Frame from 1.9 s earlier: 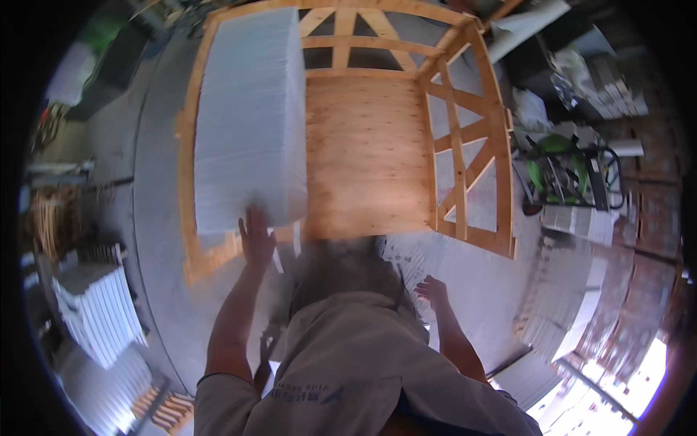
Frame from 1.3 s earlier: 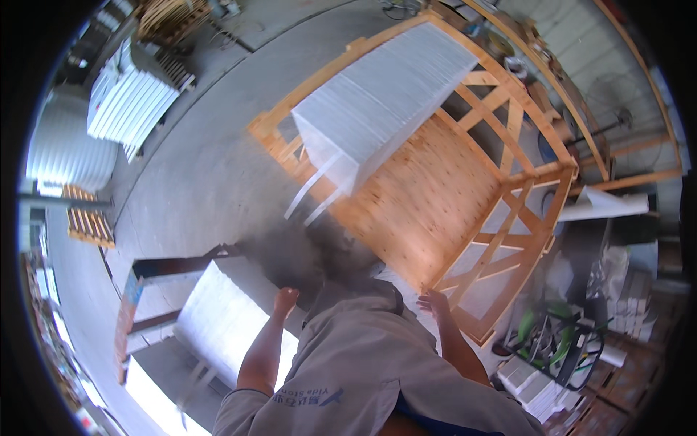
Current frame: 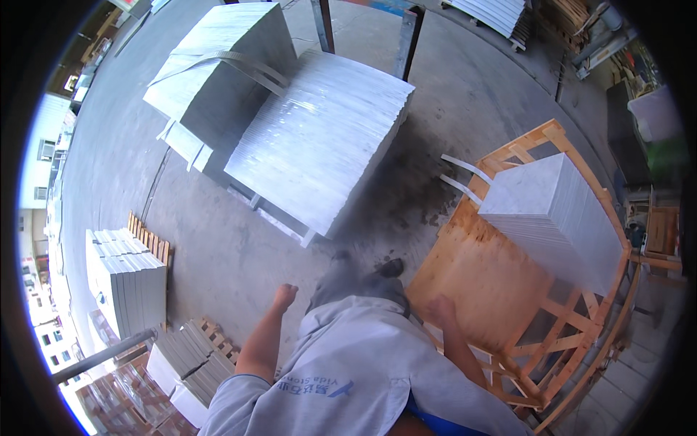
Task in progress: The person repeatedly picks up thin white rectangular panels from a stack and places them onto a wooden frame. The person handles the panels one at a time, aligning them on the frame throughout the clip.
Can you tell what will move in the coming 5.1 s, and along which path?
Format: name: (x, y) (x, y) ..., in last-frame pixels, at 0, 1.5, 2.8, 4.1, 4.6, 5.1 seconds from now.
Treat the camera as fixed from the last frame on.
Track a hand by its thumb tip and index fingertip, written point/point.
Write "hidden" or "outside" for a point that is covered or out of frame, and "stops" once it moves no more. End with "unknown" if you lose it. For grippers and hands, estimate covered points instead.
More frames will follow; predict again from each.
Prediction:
bunch of white stone panels: (272, 207) (267, 200) (267, 219) (335, 304) (366, 318) (400, 269)
left hand: (295, 287)/(293, 289) (265, 192)/(273, 201) (254, 211)/(254, 217) (318, 286)/(316, 290) (360, 294)/(351, 297) (401, 248)/(392, 246)
right hand: (436, 294)/(432, 297) (325, 230)/(340, 241) (319, 252)/(320, 263) (359, 364)/(356, 370) (365, 384)/(356, 381) (373, 347)/(363, 342)

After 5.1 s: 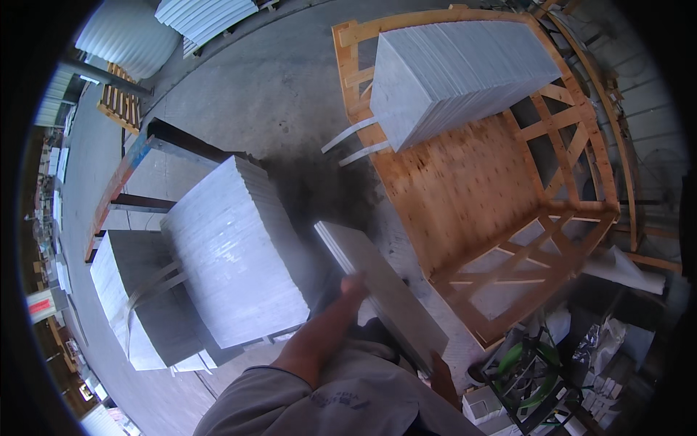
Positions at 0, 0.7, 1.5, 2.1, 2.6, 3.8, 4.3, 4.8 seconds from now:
bunch of white stone panels: (383, 292) (389, 225) (395, 178) (385, 140) (376, 133) (365, 111) (372, 105) (373, 104)
left hand: (368, 273)/(362, 277) (374, 194)/(370, 202) (384, 165)/(381, 164) (399, 143)/(393, 143) (361, 114)/(359, 121) (339, 81)/(338, 87) (353, 72)/(350, 77) (357, 68)/(350, 78)
right hand: (436, 351)/(427, 353) (430, 296)/(422, 302) (419, 219)/(410, 230) (425, 189)/(424, 194) (398, 188)/(399, 191) (382, 154)/(379, 173) (394, 142)/(388, 152) (398, 139)/(387, 146)

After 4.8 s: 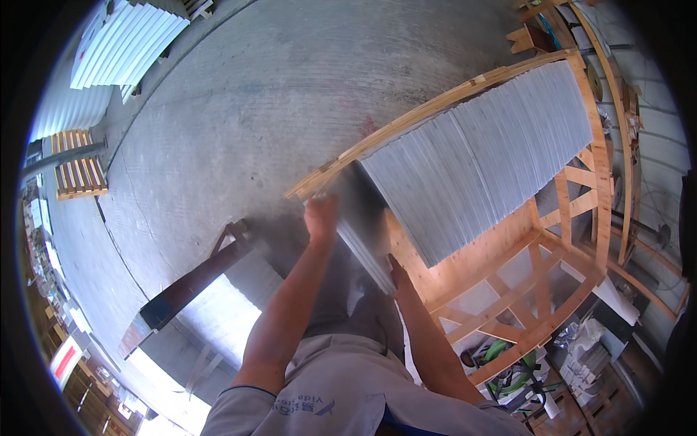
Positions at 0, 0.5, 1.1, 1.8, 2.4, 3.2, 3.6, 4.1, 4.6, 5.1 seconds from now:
bunch of white stone panels: (359, 227) (383, 225) (344, 184) (349, 193) (341, 178) (329, 171) (344, 182) (347, 194) (346, 199) (341, 194)
left hand: (332, 194)/(325, 195) (364, 186)/(353, 175) (336, 160)/(326, 154) (353, 157)/(351, 162) (357, 155)/(346, 149) (341, 139)/(323, 139) (359, 157)/(338, 153) (357, 166)/(349, 168) (352, 171)/(340, 161) (332, 156)/(324, 150)
right hand: (390, 258)/(379, 262) (398, 286)/(384, 290) (411, 325)/(399, 323) (376, 356)/(367, 350) (359, 349)/(351, 343) (364, 354)/(354, 349) (361, 356)/(355, 348) (423, 323)/(414, 318) (428, 235)/(422, 229) (434, 237)/(421, 228)

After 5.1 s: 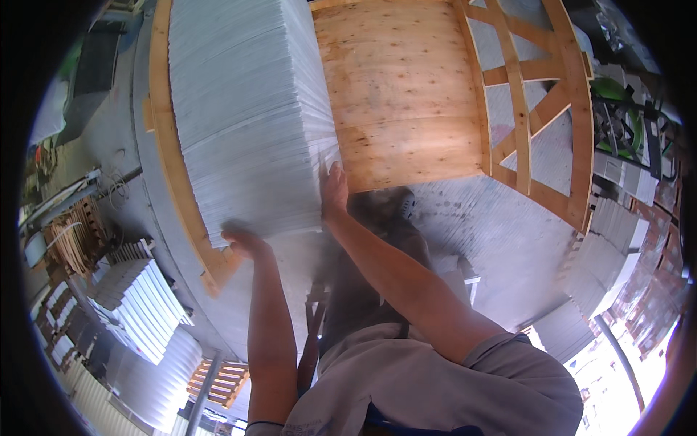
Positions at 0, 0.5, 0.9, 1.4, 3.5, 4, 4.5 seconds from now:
bunch of white stone panels: (272, 231) (272, 229) (273, 225) (272, 220) (293, 195) stops
left hand: (233, 232)/(230, 233) (227, 232)/(238, 234) (227, 229)/(245, 233) (227, 226)/(247, 226) (425, 314)/(429, 309) (463, 320)/(466, 313) (492, 320)/(493, 313)
right hand: (335, 165)/(331, 168) (309, 222)/(328, 203) (307, 223)/(331, 199) (323, 218)/(333, 204) (494, 187)/(499, 189) (467, 225)/(473, 225) (490, 237)/(494, 235)

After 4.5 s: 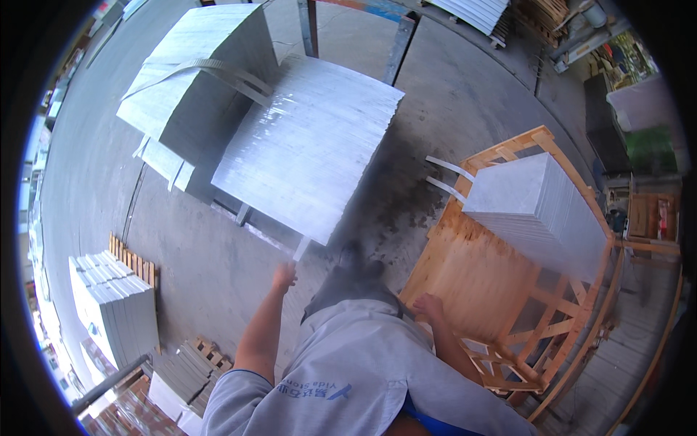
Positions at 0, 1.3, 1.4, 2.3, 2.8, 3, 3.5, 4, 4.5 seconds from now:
left hand: (294, 264)/(294, 267) (267, 212)/(275, 220) (268, 211)/(276, 219) (269, 212)/(277, 220) (269, 214)/(276, 222) (269, 215)/(276, 223) (266, 221)/(274, 228) (267, 219)/(274, 227) (262, 231)/(271, 236)
right hand: (421, 295)/(417, 299) (324, 240)/(334, 245) (323, 239)/(333, 246) (320, 239)/(332, 249) (319, 240)/(329, 250) (320, 241)/(328, 251) (317, 247)/(326, 257) (318, 244)/(330, 255) (321, 253)/(325, 260)

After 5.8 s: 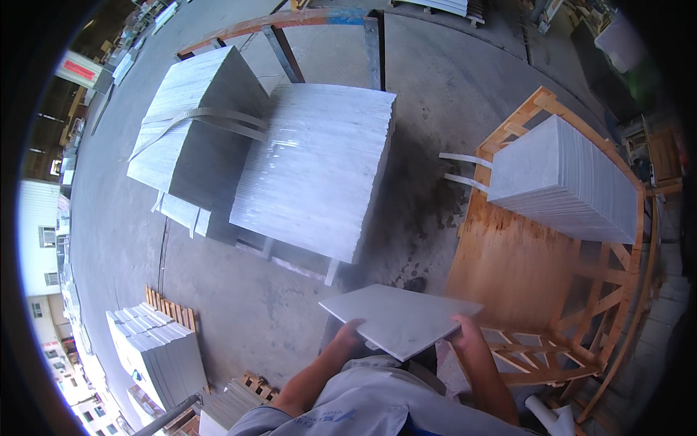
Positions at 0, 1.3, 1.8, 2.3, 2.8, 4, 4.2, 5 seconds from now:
single white stone panel: (401, 317) (479, 252) (483, 215) (505, 170) (511, 160) (526, 161) stops
left hand: (365, 319)/(370, 318) (473, 253)/(473, 239) (483, 211)/(491, 203) (504, 150)/(503, 153) (520, 135)/(519, 139) (492, 165)/(488, 168) (443, 162)/(442, 167) (351, 267)/(349, 270)
right hand: (452, 316)/(444, 312) (476, 269)/(485, 269) (486, 237)/(488, 236) (523, 183)/(520, 181) (523, 167)/(520, 165) (503, 211)/(494, 210) (499, 222)/(494, 223) (487, 274)/(485, 277)

